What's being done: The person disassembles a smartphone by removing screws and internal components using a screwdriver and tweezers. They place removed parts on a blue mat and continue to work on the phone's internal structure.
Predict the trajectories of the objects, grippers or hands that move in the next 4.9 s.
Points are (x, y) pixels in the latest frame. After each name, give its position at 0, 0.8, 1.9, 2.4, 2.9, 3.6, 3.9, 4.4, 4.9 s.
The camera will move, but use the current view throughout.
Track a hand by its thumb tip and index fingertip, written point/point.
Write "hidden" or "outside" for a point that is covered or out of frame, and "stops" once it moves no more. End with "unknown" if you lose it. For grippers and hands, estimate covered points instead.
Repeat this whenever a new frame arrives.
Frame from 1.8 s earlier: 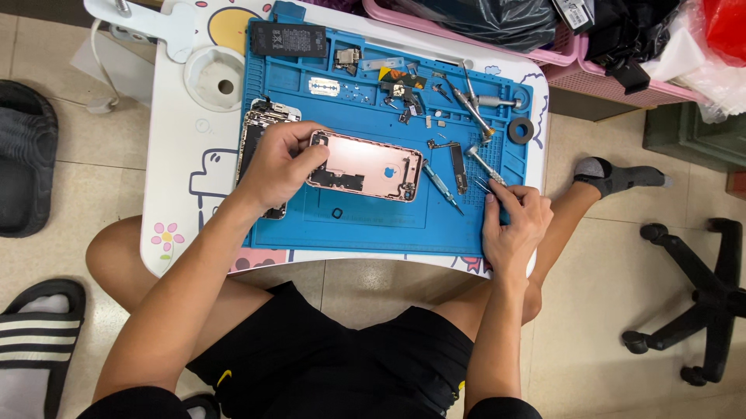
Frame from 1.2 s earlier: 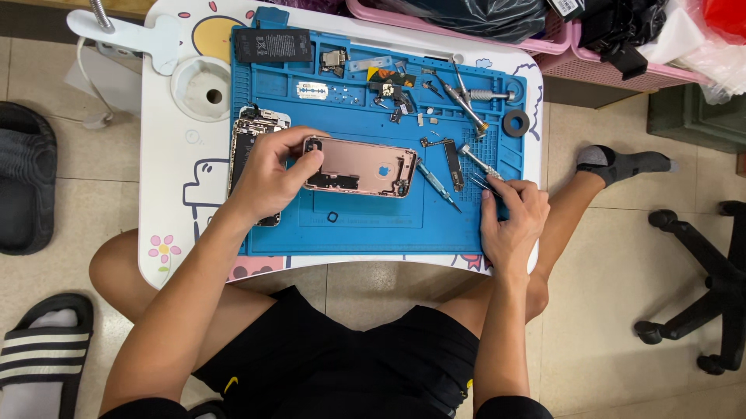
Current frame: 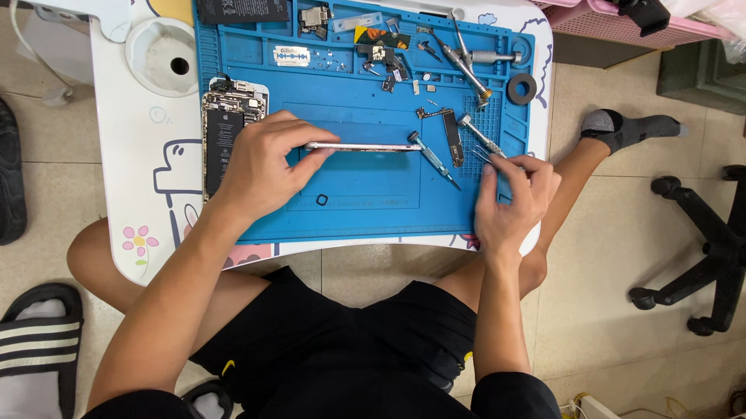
blue precision screwdriver: (434, 159) (496, 146) (415, 149) (413, 147) (414, 146) (411, 145) (405, 144) stops
right hand: (492, 164)/(490, 157) (487, 149)/(528, 115) (410, 154)/(436, 145) (411, 151)/(432, 141) (412, 151)/(435, 142) (411, 149)/(432, 139) (403, 148)/(417, 139) (387, 133)/(413, 132) (391, 135)/(406, 134)

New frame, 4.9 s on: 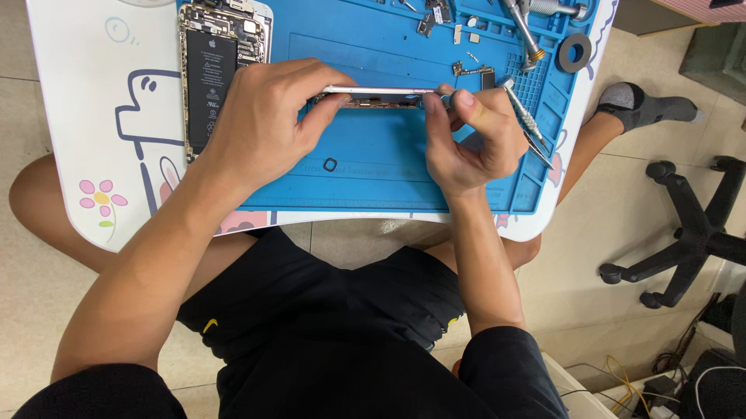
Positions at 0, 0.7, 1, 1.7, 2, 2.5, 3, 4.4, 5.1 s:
right hand: (432, 94)/(459, 98) (437, 95)/(474, 90) (427, 105)/(476, 96) (438, 95)/(482, 95) (429, 104)/(472, 101) (439, 102)/(471, 101) (422, 104)/(456, 89) (425, 100)/(465, 99) (438, 97)/(467, 90)

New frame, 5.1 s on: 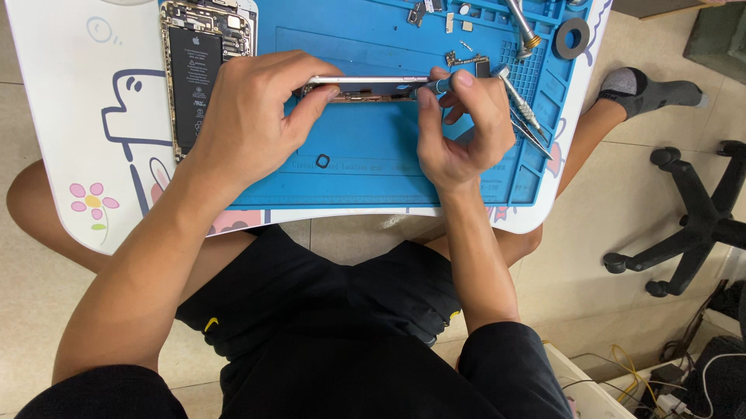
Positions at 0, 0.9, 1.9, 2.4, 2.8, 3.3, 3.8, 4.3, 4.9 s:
rose gold phone housing: (374, 87) (374, 91) (373, 114) (373, 114) (373, 114) (373, 114) (373, 112) (371, 73) (375, 71)
blue precision screwdriver: (435, 87) (547, 6) outside outside outside outside outside outside (522, 35)
left hand: (337, 83)/(339, 82) (334, 91)/(341, 68) outside outside outside (360, 122)/(342, 37) (348, 141)/(344, 78) (347, 76)/(343, 61) (347, 71)/(343, 61)
right hand: (430, 88)/(458, 80) (573, 11)/outside outside outside outside outside outside outside (532, 40)/(601, 27)

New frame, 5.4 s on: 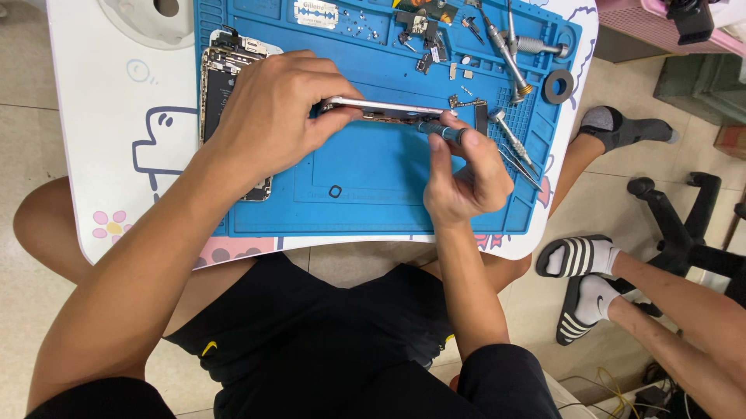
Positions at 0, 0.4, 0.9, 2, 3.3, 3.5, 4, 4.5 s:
blue precision screwdriver: (438, 128) (439, 127) (440, 125) (438, 126) (424, 124) (428, 122) (417, 119) (420, 122)
right hand: (439, 136)/(470, 133) (442, 133)/(476, 129) (445, 129)/(478, 126) (441, 130)/(476, 128) (413, 128)/(454, 126) (419, 114)/(448, 123) (423, 119)/(436, 115) (424, 122)/(439, 123)

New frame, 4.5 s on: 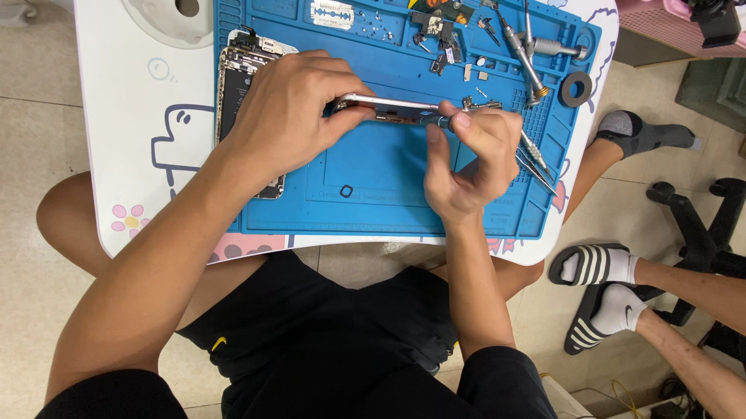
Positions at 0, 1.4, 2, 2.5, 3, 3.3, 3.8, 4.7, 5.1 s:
rose gold phone housing: (394, 111) (399, 111) (398, 110) (398, 109) (397, 109) (397, 109) (397, 110) (391, 145) (385, 151)
blue precision screwdriver: (435, 121) (440, 123) (445, 120) (445, 118) (434, 124) (445, 126) (454, 128) (554, 79) (465, 11)
left hand: (373, 112)/(368, 102) (374, 112)/(363, 104) (376, 113)/(365, 103) (372, 112)/(361, 103) (373, 111)/(362, 103) (374, 112)/(361, 103) (372, 111)/(357, 103) (365, 153)/(386, 116) (364, 163)/(376, 127)
right hand: (438, 122)/(455, 122) (447, 143)/(463, 128) (439, 117)/(472, 120) (448, 125)/(471, 116) (449, 131)/(455, 123) (438, 123)/(470, 125) (448, 127)/(489, 128) (554, 77)/(627, 75) (468, 14)/outside

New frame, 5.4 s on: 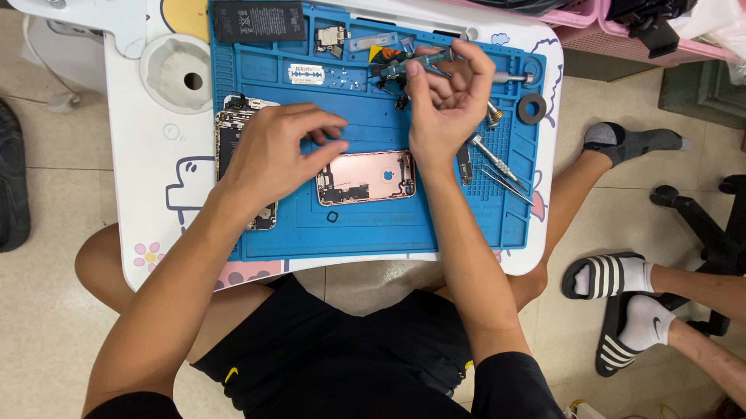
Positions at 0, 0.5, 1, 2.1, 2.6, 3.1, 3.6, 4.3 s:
rose gold phone housing: (365, 177) (365, 177) (365, 177) (366, 171) (367, 149) stops
blue precision screwdriver: (413, 65) (443, 72) (478, 62) (464, 71) (488, 119) (482, 184) (474, 186) (474, 186)
metal tweezers: (506, 185) (506, 185) (506, 185) (506, 185) (506, 185) (505, 181) (503, 177) (464, 188)
left hand: (346, 146)/(347, 129) (375, 86)/(368, 62) (364, 79)/(366, 68) (342, 202)/(337, 139) (340, 172)/(342, 119) (339, 169)/(343, 115) (340, 169)/(341, 114) (339, 172)/(342, 120)
right hand: (415, 64)/(454, 46) (438, 64)/(473, 48) (463, 61)/(497, 49) (462, 67)/(495, 49) (496, 93)/(502, 64) (467, 180)/(471, 169) (504, 173)/(504, 163) (473, 197)/(469, 185)

